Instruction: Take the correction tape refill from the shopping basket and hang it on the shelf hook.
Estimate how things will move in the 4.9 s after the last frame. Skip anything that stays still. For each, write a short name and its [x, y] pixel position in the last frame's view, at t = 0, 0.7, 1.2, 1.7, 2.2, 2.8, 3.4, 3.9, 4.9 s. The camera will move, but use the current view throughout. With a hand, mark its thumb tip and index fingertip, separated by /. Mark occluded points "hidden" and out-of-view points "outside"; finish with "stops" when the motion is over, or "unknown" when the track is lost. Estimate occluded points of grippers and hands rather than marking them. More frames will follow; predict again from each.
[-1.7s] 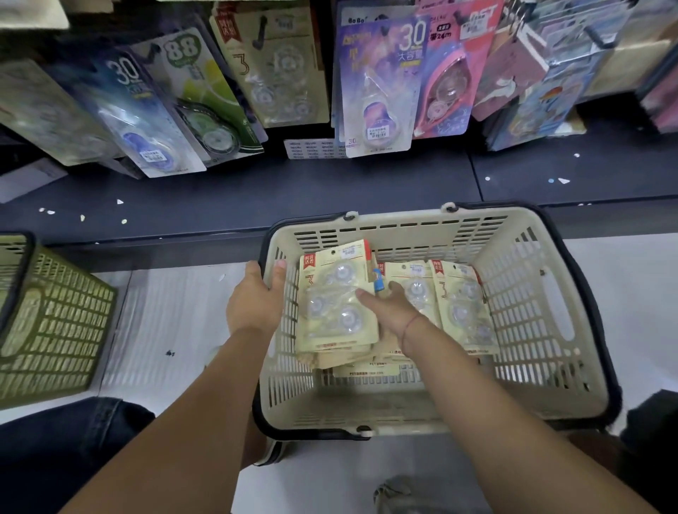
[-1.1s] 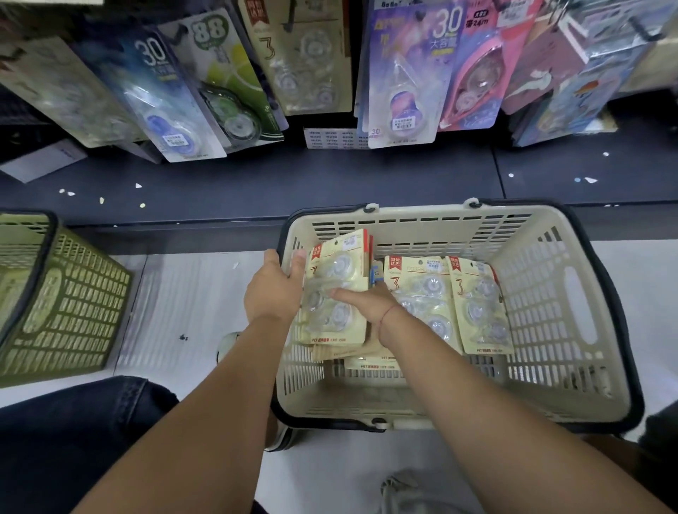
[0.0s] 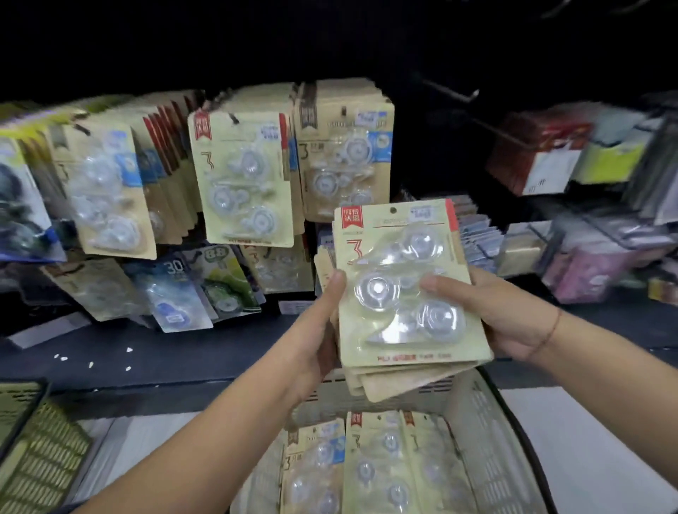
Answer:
yellow correction tape pack: [408, 284] [430, 231] [464, 168] [360, 166] [356, 177] [340, 127] hidden hidden hidden
yellow correction tape pack: hidden [367, 275] [293, 185] [220, 165] [222, 171] [288, 191] [318, 151] [338, 175] [349, 175]
tan and blue correction tape pack: hidden hidden hidden hidden hidden hidden [238, 227] [184, 210] [212, 210]
left hand: [345, 273]/[371, 284] [364, 249]/[355, 251] [263, 202]/[244, 186] [171, 180]/[184, 167] [180, 183]/[194, 170] [252, 195]/[247, 189] [229, 199]/[218, 189] [143, 182]/[126, 182] [178, 187]/[169, 180]
right hand: [423, 286]/[407, 266] [443, 222]/[425, 205] [482, 164]/[457, 152] [365, 163]/[366, 152] [363, 170]/[365, 166] [340, 133]/[336, 158] [337, 157]/[353, 155] [354, 177]/[357, 173] [357, 187]/[365, 193]

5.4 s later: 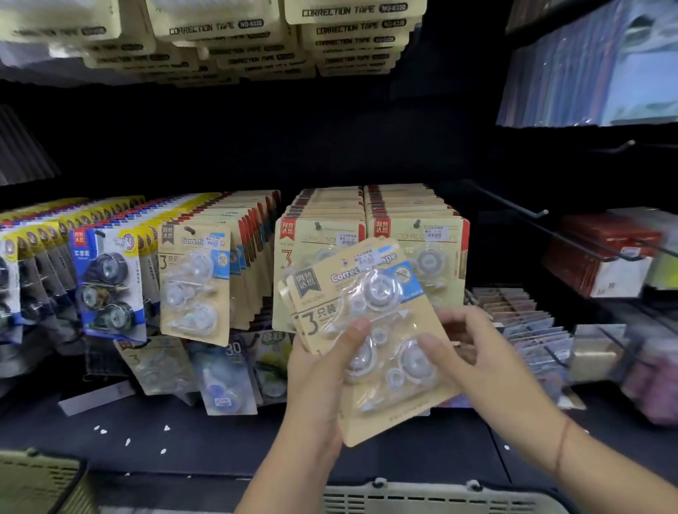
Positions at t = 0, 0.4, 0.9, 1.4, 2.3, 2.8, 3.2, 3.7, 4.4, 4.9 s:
tan and blue correction tape pack: [373, 344] [426, 352] [569, 280] [590, 275] [509, 246] [471, 218] [477, 208] stops
tan and blue correction tape pack: hidden hidden [393, 347] [400, 348] [417, 326] [412, 309] [414, 315] [443, 345] [550, 275] [523, 266]
left hand: [377, 326]/[349, 304] [405, 338]/[377, 318] [381, 335]/[364, 318] [387, 338]/[369, 320] [411, 321]/[388, 301] [409, 311]/[394, 292] [412, 318]/[395, 297] [438, 346]/[411, 319] [372, 323]/[368, 305] [374, 318]/[368, 301]
right hand: [419, 348]/[422, 327] [429, 381]/[450, 355] [549, 304]/[559, 306] [576, 295]/[580, 290] [520, 257]/[521, 275] [474, 224]/[488, 243] [497, 250]/[494, 262] [460, 369]/[471, 357] [565, 294]/[568, 288] [541, 273]/[538, 278]

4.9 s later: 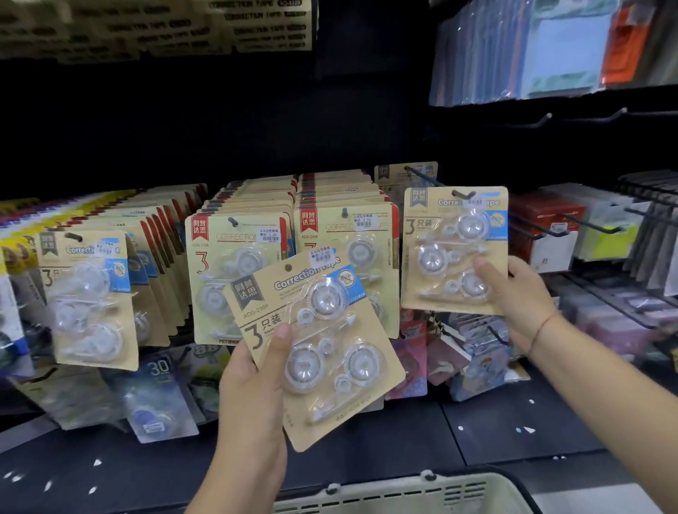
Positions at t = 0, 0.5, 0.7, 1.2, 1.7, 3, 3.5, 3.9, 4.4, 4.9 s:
tan and blue correction tape pack: [456, 250] [418, 204] [416, 202] [417, 179] [417, 179] [417, 179] [417, 179] [417, 179] hidden hidden
tan and blue correction tape pack: [316, 344] [315, 314] [313, 310] [363, 349] [481, 261] [482, 256] [471, 256] [425, 215] [411, 202] [417, 228]
left hand: [291, 325]/[291, 304] [301, 308]/[301, 291] [299, 306]/[301, 288] [338, 339]/[336, 315] [380, 239]/[361, 206] [392, 237]/[369, 203] [392, 238]/[370, 205] [392, 240]/[370, 208] [395, 239]/[370, 195] outside/[246, 498]
right hand: [474, 257]/[472, 262] [424, 209]/[438, 218] [420, 212]/[443, 225] [440, 309]/[415, 322] [501, 262]/[501, 269] [504, 258]/[501, 260] [491, 255]/[491, 260] [439, 214]/[447, 221] [427, 214]/[452, 220] [428, 429]/[432, 428]

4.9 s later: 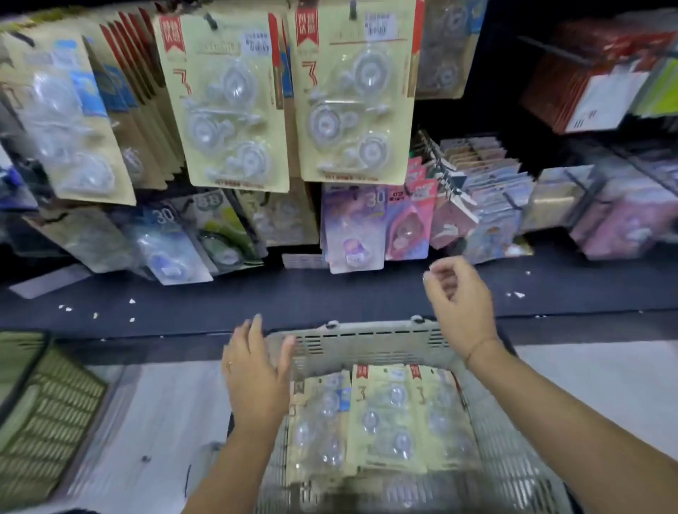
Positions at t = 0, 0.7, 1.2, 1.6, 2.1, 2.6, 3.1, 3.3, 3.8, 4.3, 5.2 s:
yellow correction tape pack: hidden hidden hidden [445, 422] [445, 422] [445, 422] [445, 422] [445, 422] [445, 422] [430, 420] [433, 354]
yellow correction tape pack: [386, 418] [386, 418] [386, 418] [393, 417] [312, 423] [326, 405] [320, 411] [329, 410] [349, 386] [339, 378] [335, 270]
yellow correction tape pack: [445, 418] [445, 418] [421, 409] [324, 428] [335, 440] [329, 469] [318, 476] [323, 479] [354, 471] [347, 459] [326, 380]
left hand: [286, 337]/[257, 327] [259, 391]/[251, 407] [261, 388]/[254, 404] [262, 387]/[255, 403] [263, 386]/[256, 402] [263, 386]/[256, 401] [263, 384]/[254, 396] [274, 382]/[247, 377] [335, 401]/[332, 391] [324, 396]/[319, 380] [312, 305]/[298, 266]
right hand: [425, 279]/[428, 278] [373, 418]/[384, 410] [401, 403]/[429, 386] [394, 411]/[422, 396] [319, 428]/[346, 400] [343, 412]/[344, 409] [325, 414]/[333, 417] [341, 416]/[336, 415] [399, 359]/[373, 370] [428, 402]/[438, 400] [425, 351]/[427, 334]

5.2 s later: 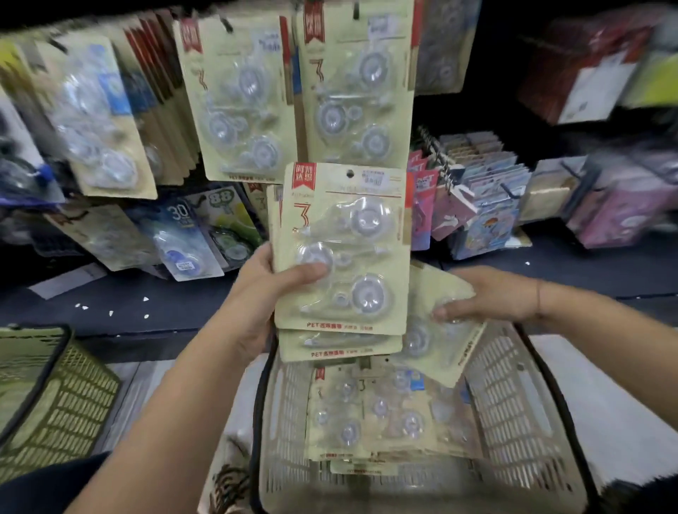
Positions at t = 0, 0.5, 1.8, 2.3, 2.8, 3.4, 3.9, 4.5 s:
yellow correction tape pack: [436, 321] [542, 44] [530, 14] [456, 21] outside stops
yellow correction tape pack: [344, 249] [358, 96] [364, 113] [356, 100] [362, 99] [411, 125] [521, 42] [516, 57]
yellow correction tape pack: [339, 343] [380, 205] [385, 206] [372, 193] [373, 197] [370, 213] [341, 159] [344, 157]
tan and blue correction tape pack: hidden hidden hidden hidden hidden [293, 133] [248, 100] [250, 101]
left hand: [325, 277]/[310, 247] [337, 121]/[311, 107] [344, 138]/[329, 118] [340, 136]/[321, 117] [349, 137]/[327, 120] [365, 156]/[348, 148] [323, 143]/[302, 129] [329, 140]/[305, 129]
right hand: [430, 325]/[431, 310] [558, 101]/[545, 96] [548, 83]/[537, 83] [470, 58]/[480, 83] [461, 78]/[465, 103] [428, 160]/[434, 166] [544, 75]/[545, 78] [542, 82]/[536, 86]

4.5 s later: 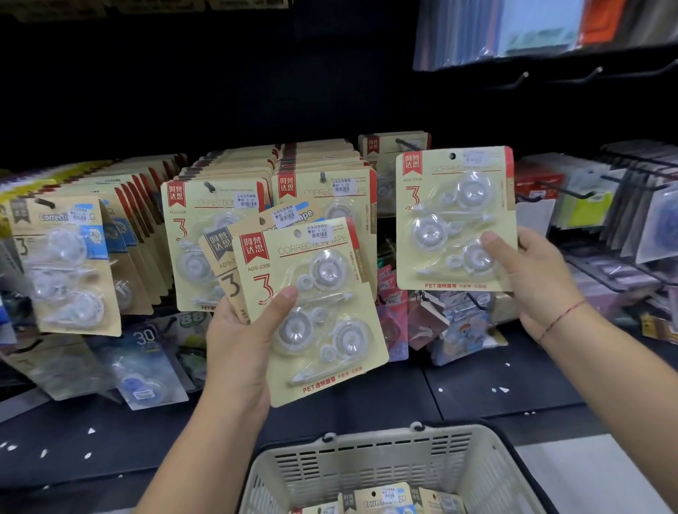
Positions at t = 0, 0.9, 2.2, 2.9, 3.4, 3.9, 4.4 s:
yellow correction tape pack: [457, 219] [405, 178] [382, 155] [382, 155] hidden hidden hidden
yellow correction tape pack: [312, 312] [300, 298] [461, 219] [419, 200] [399, 165] stops
tan and blue correction tape pack: [225, 254] [230, 248] [300, 300] [303, 295] [302, 285] [374, 274] [466, 215]
left hand: [298, 294]/[277, 275] [294, 288]/[275, 271] [254, 284]/[272, 283] [262, 280]/[283, 276] [264, 274]/[282, 265] [330, 269]/[339, 268] [368, 209]/[342, 160]
right hand: [482, 232]/[478, 233] [418, 192]/[457, 199] [482, 229]/[490, 233] [438, 206]/[442, 213] [409, 207]/[426, 209] [405, 289]/[400, 278] [479, 223]/[480, 228]

